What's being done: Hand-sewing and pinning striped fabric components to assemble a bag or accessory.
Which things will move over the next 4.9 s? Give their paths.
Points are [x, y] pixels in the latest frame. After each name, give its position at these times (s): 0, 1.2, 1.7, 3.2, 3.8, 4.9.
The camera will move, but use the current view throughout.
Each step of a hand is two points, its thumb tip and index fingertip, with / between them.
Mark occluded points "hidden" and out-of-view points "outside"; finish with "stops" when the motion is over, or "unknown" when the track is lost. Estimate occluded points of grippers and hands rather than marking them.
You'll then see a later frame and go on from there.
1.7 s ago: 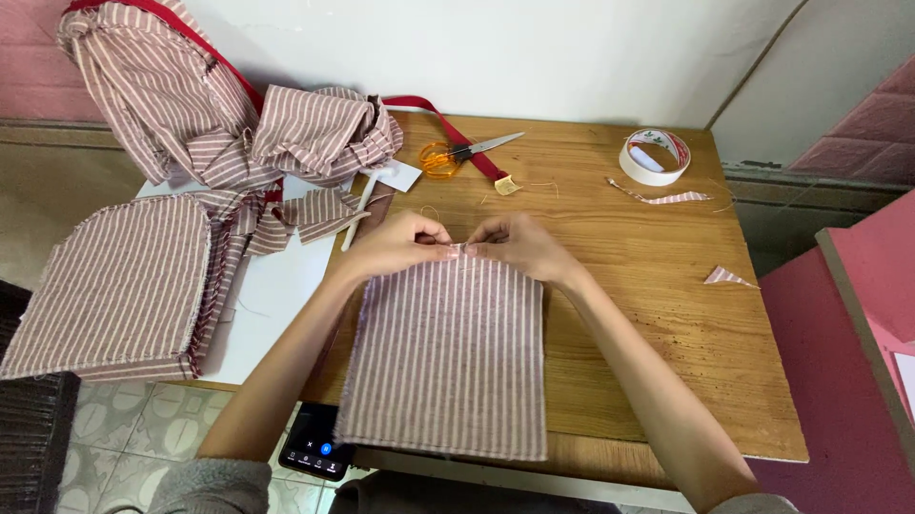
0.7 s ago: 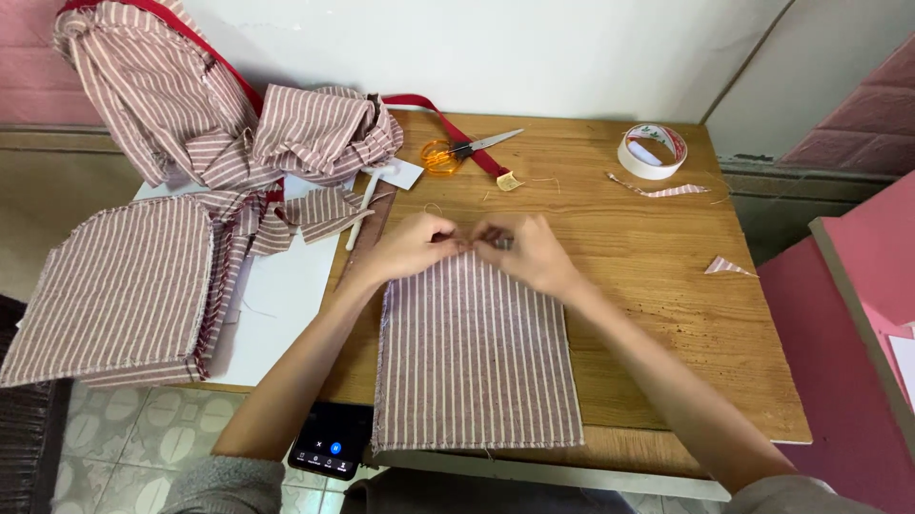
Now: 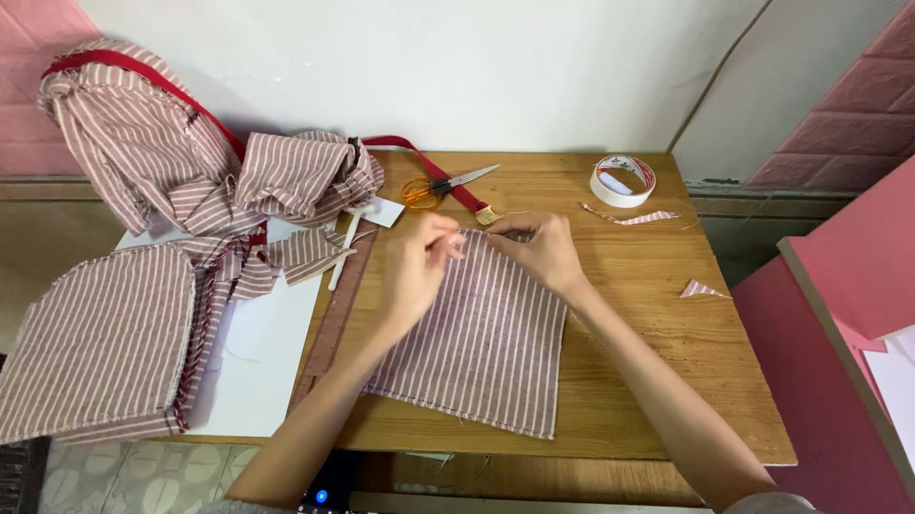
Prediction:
striped fabric panel with rounded top: [475, 323] [467, 338] [454, 362] [458, 341] [458, 341] [436, 355]
sewing needle with yellow thread: [463, 231] [463, 239] [411, 184] [461, 254] [462, 252] [434, 184]
left hand: [448, 237]/[455, 226] [456, 234]/[454, 230] [407, 192]/[424, 193] [457, 267]/[463, 265] [457, 266]/[462, 263] [434, 190]/[444, 191]
right hand: [489, 245]/[486, 234] [471, 257]/[467, 249] [463, 279]/[468, 271] [469, 255]/[468, 249] [469, 255]/[468, 249] [459, 273]/[461, 263]

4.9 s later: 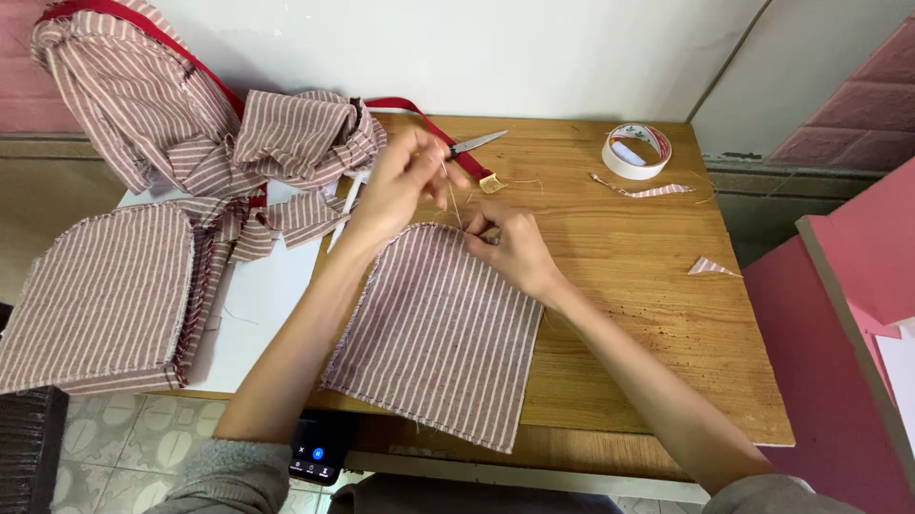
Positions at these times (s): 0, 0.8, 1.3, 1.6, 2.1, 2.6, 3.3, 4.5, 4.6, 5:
striped fabric panel with rounded top: [439, 326] [440, 327] [452, 322] [450, 320] [448, 316] [446, 315] [441, 317] [428, 339] [427, 338] [424, 344]
sewing needle with yellow thread: [440, 147] [428, 133] [458, 237] [458, 237] [457, 231] [458, 229] [457, 227] [456, 231] [454, 230] [411, 104]
left hand: [441, 153]/[452, 155] [421, 170]/[436, 138] [453, 252]/[461, 250] [452, 251]/[459, 248] [449, 245]/[455, 245] [447, 244]/[456, 243] [452, 237]/[454, 238] [456, 235]/[449, 231] [455, 227]/[449, 227] [412, 107]/[416, 129]
right hand: [465, 243]/[468, 233] [467, 239]/[468, 233] [466, 235]/[467, 227] [467, 234]/[470, 227] [465, 232]/[468, 225] [466, 230]/[469, 224] [461, 233]/[464, 226] [455, 250]/[461, 242] [456, 246]/[460, 239] [461, 256]/[462, 255]

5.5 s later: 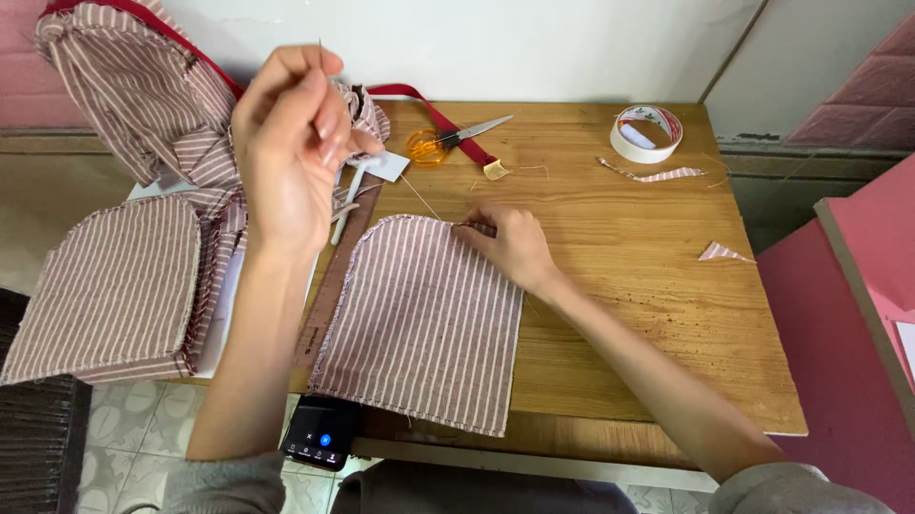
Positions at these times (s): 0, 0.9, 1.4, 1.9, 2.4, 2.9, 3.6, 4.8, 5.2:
striped fabric panel with rounded top: [423, 316] [455, 329] [457, 331] [459, 326] [459, 326] [460, 324] [460, 317] [452, 329] [447, 327]
sewing needle with yellow thread: [320, 50] [462, 227] [370, 154] [466, 219] [463, 220] [438, 211] [458, 228] [389, 112] [342, 79]
left hand: [330, 82]/[340, 74] [449, 231]/[450, 238] [360, 166]/[394, 159] [462, 228]/[460, 225] [463, 233]/[462, 233] [430, 223]/[447, 196] [453, 244]/[461, 242] [390, 118]/[409, 125] [345, 95]/[358, 80]
right hand: [458, 233]/[464, 230] [477, 239]/[472, 229] [477, 243]/[469, 231] [472, 236]/[465, 227] [472, 225]/[466, 224] [473, 233]/[469, 224] [470, 226]/[466, 219] [467, 240]/[473, 235] [468, 235]/[475, 238]

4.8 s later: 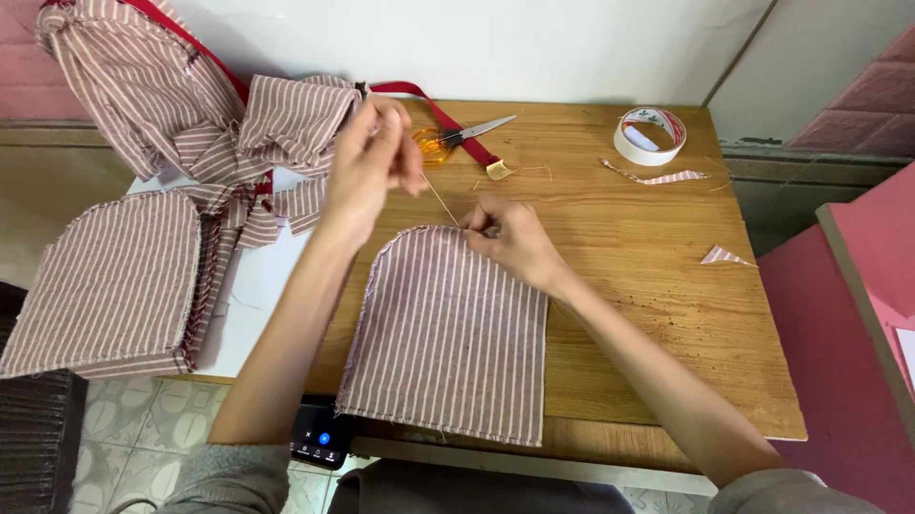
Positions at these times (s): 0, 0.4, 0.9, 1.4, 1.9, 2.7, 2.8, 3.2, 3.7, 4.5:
sewing needle with yellow thread: [390, 109] [344, 75] [456, 219] [455, 219] [458, 221] [334, 68] [323, 68] [434, 182] [458, 225] [448, 206]
left hand: [391, 115]/[410, 123] [347, 91]/[359, 76] [455, 237]/[453, 239] [452, 238]/[452, 242] [452, 230]/[449, 234] [333, 73]/[346, 84] [314, 68]/[328, 82] [421, 194]/[429, 178] [453, 242]/[457, 244] [447, 201]/[449, 206]

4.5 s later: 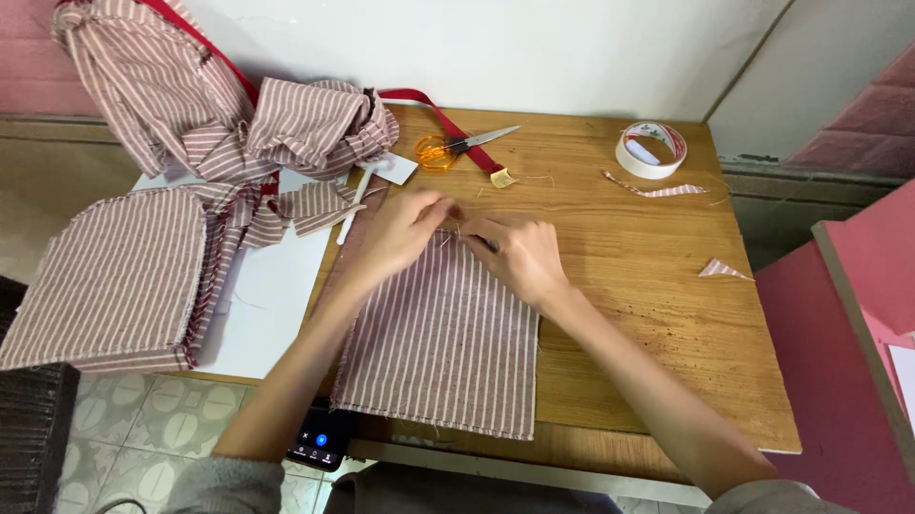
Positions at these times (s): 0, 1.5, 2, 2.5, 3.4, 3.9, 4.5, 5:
striped fabric panel with rounded top: [443, 328] [445, 332] [449, 343] [451, 342] [456, 324] [461, 311] stops
sewing needle with yellow thread: [453, 211] [465, 231] [466, 240] [459, 238] [437, 202] [467, 226] stops
left hand: [453, 206]/[454, 211] [458, 241]/[457, 242] [464, 249]/[458, 248] [453, 249]/[454, 248] [430, 211]/[454, 194] [465, 239]/[467, 239] [461, 235]/[466, 238] [454, 221]/[451, 216]
right hand: [468, 241]/[466, 235] [475, 238]/[469, 233] [472, 248]/[465, 234] [465, 245]/[464, 240] [474, 236]/[474, 229] [476, 223]/[476, 217] [476, 222]/[477, 214] [468, 231]/[472, 226]

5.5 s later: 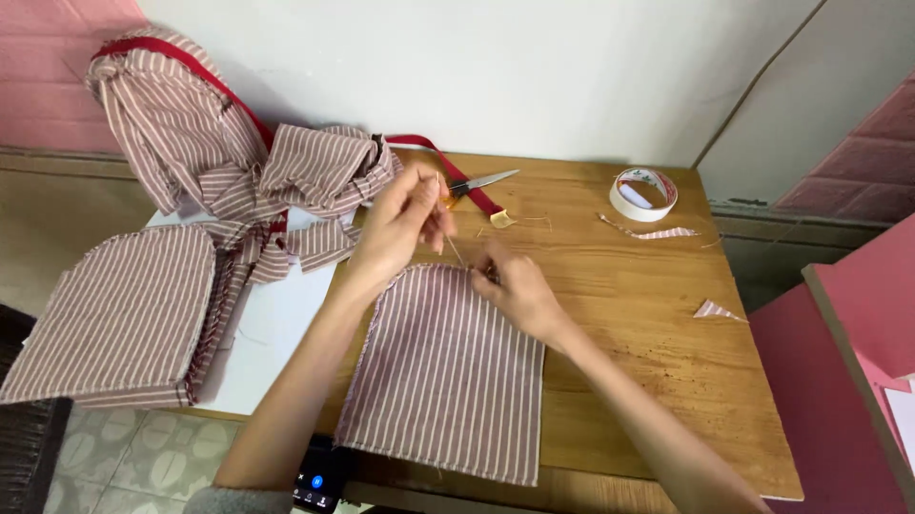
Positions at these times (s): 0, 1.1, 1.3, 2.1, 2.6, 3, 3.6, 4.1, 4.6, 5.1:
sewing needle with yellow thread: [436, 177] [470, 265] [468, 263] [467, 259] [467, 258] [464, 264] [462, 256] [444, 186] [423, 163] [467, 258]
left hand: [433, 186]/[449, 195] [463, 279]/[468, 279] [461, 279]/[467, 278] [456, 272]/[462, 274] [457, 273]/[464, 274] [457, 265]/[449, 259] [465, 258]/[467, 256] [443, 191]/[453, 198] [419, 174]/[426, 175] [462, 276]/[461, 275]
right hand: [472, 281]/[476, 273] [476, 267]/[478, 263] [477, 267]/[478, 263] [475, 267]/[479, 261] [476, 265]/[477, 261] [472, 278]/[473, 271] [472, 273]/[469, 270] [476, 277]/[481, 269] [480, 261]/[487, 260] [480, 264]/[480, 260]

